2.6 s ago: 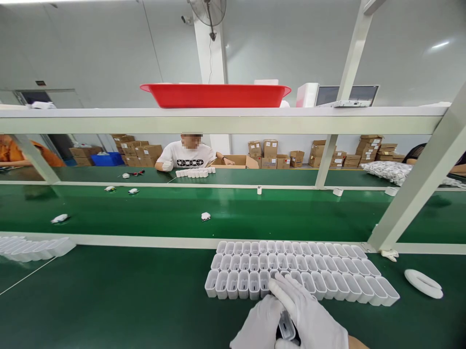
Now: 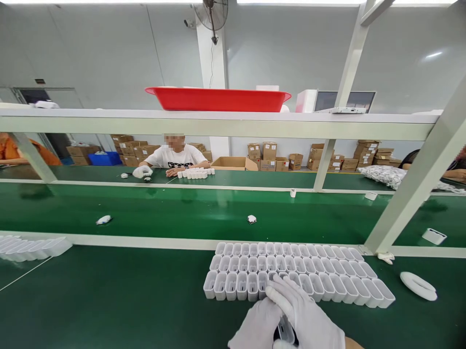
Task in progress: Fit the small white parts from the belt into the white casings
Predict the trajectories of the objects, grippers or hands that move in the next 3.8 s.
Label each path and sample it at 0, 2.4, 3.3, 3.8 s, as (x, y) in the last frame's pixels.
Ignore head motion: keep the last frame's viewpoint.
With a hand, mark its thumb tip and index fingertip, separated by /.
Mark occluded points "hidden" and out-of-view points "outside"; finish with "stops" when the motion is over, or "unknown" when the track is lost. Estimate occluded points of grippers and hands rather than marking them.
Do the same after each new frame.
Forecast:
white plastic casing: (286, 331) hidden (280, 322) (278, 322)
small white part: (252, 219) (285, 227) (294, 325) (293, 324)
right hand: (272, 344)/(265, 288) (279, 230)/(279, 228) (311, 335)/(303, 341) (309, 335)/(297, 337)

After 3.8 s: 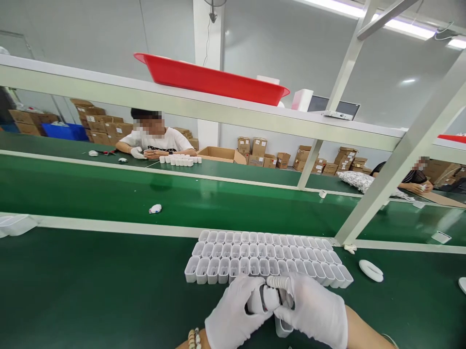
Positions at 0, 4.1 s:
white plastic casing: (256, 301) (275, 320)
small white part: (271, 298) (269, 319)
left hand: (269, 308)/(267, 289) (273, 332)/(276, 309)
right hand: (282, 308)/(272, 310) outside/(243, 297)

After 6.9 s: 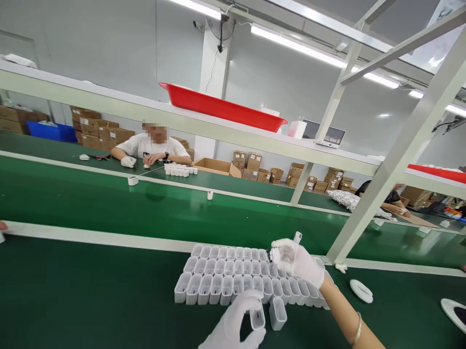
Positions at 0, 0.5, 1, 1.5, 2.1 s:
white plastic casing: hidden (252, 313) (251, 314) (250, 317) (258, 324)
small white part: (275, 255) (271, 300) (268, 305) (266, 309) (263, 315)
right hand: (271, 262)/(268, 250) (273, 312)/(271, 317) (269, 310)/(274, 318) (270, 316)/(269, 323) (253, 342)/(249, 304)

